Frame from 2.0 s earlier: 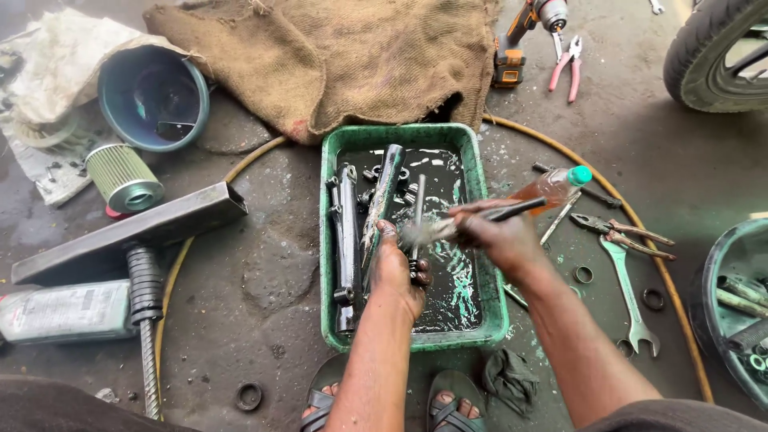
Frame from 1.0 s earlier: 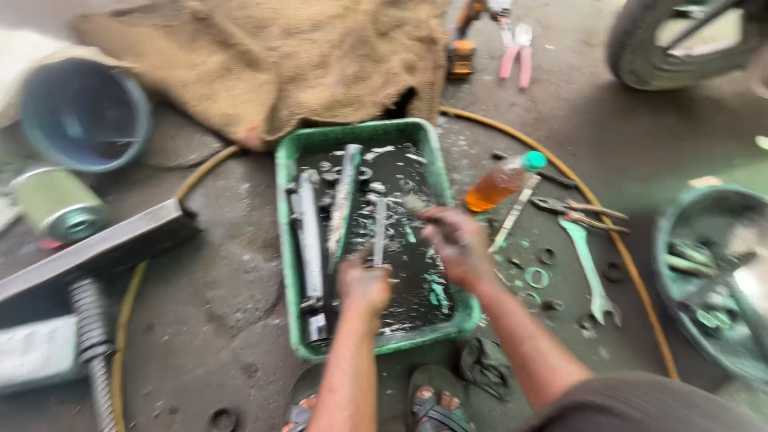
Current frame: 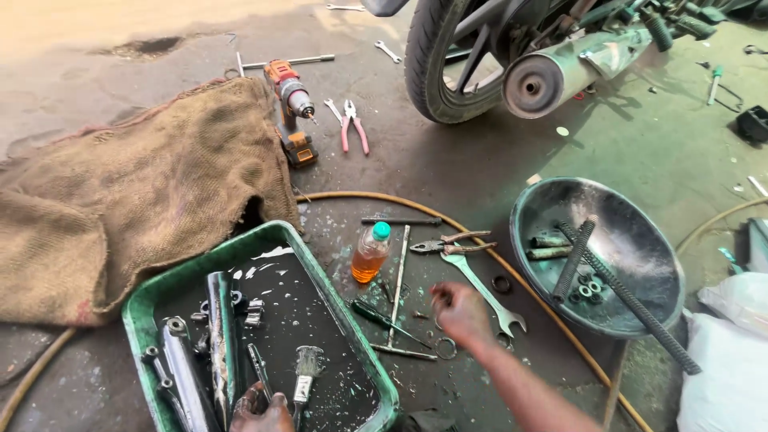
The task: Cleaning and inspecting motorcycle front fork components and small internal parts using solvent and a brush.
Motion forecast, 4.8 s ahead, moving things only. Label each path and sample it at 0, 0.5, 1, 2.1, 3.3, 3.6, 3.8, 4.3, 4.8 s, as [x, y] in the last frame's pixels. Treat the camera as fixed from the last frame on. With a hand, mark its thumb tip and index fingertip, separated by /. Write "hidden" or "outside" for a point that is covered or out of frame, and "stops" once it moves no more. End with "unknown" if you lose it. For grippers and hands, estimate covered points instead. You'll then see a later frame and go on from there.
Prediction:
black-handled cleaning brush: [302, 389] [302, 389] [302, 389] [302, 389] [296, 381] [294, 379] [306, 376] [322, 362] [329, 336]
small hollow metal sleeve: [467, 344] [467, 344] [467, 344] [467, 344] [300, 356] [236, 394] [246, 379] [261, 372] [278, 367]
left hand: [276, 394]/[261, 388] [293, 373]/[280, 364] [318, 326]/[305, 314] [283, 397]/[252, 372] [254, 353]/[290, 369] [202, 360]/[239, 363] [199, 348]/[241, 347] [237, 357]/[260, 332] [279, 373]/[281, 344]
right hand: [435, 297]/[432, 290] [432, 327]/[430, 318] [441, 360]/[443, 353] [456, 426]/[454, 415] [316, 379]/[296, 352] [307, 397]/[280, 385] [287, 388]/[277, 380] [322, 357]/[302, 353] [304, 343]/[298, 335]

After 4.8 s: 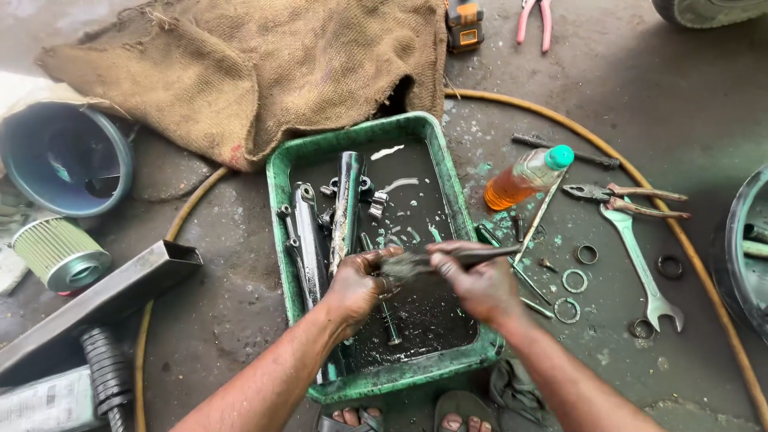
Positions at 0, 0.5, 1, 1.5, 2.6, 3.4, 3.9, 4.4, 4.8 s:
black-handled cleaning brush: [450, 258] [448, 280] [463, 270] [452, 266] [455, 258] [456, 266] [467, 268] [455, 262] [459, 267]
left hand: [399, 281]/[405, 253] [396, 285]/[397, 247] [390, 285]/[393, 245] [393, 288]/[400, 249] [377, 254]/[394, 249] [408, 284]/[404, 244] [388, 275]/[393, 266] [391, 280]/[393, 261] [389, 276]/[388, 260]
right hand: [435, 262]/[429, 252] [429, 273]/[425, 261] [439, 280]/[431, 262] [445, 272]/[438, 259] [437, 266]/[434, 249] [445, 272]/[439, 259] [447, 269]/[439, 255] [447, 265]/[440, 253] [440, 272]/[433, 258]

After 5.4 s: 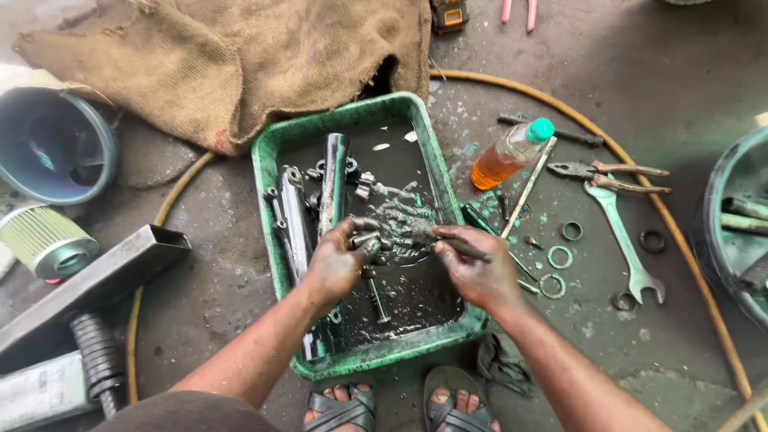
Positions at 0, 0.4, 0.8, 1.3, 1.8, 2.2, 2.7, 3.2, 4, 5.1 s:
black-handled cleaning brush: [451, 244] [447, 252] [447, 254] [453, 246] [456, 247] [457, 251] [425, 277] [445, 258] [459, 270] [448, 247]
small hollow metal sleeve: [365, 240] [375, 239] [380, 239] [368, 240] [375, 249] [382, 250] [383, 251] [378, 258] [381, 256] [381, 246]
left hand: [373, 253]/[382, 231] [376, 233]/[384, 233] [374, 229]/[389, 235] [363, 227]/[379, 241] [370, 236]/[382, 254] [387, 238]/[394, 258] [374, 237]/[387, 252] [374, 251]/[387, 252] [376, 239]/[381, 260] [378, 229]/[387, 249]
right hand: [435, 248]/[431, 233] [434, 257]/[433, 241] [433, 259]/[430, 243] [435, 248]/[425, 232] [416, 254]/[408, 237] [416, 259]/[413, 246] [419, 274]/[414, 256] [407, 263]/[403, 247] [414, 271]/[408, 261] [406, 257]/[402, 242]

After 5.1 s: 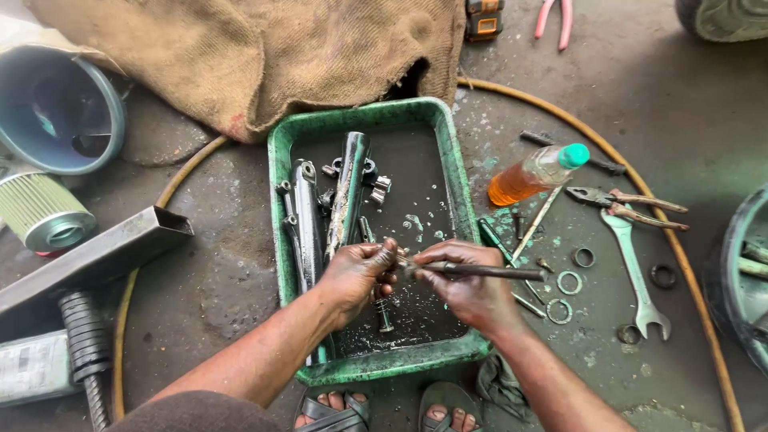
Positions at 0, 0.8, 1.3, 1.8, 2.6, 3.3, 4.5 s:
black-handled cleaning brush: [468, 270] [437, 246] [459, 267] [446, 271] [439, 266] [474, 264] [444, 254]
small hollow metal sleeve: [396, 260] [385, 236] [382, 260] [378, 266] [380, 248] [378, 255] [379, 261]
left hand: [396, 243]/[402, 264] [374, 217]/[389, 231] [385, 239]/[397, 253] [372, 246]/[388, 248] [386, 262]/[392, 235] [376, 269]/[383, 222] [374, 259]/[387, 245]
right hand: [423, 275]/[420, 260] [421, 253]/[417, 237] [425, 263]/[420, 246] [427, 279]/[423, 265] [434, 273]/[432, 255] [440, 262]/[431, 248] [433, 263]/[431, 242]

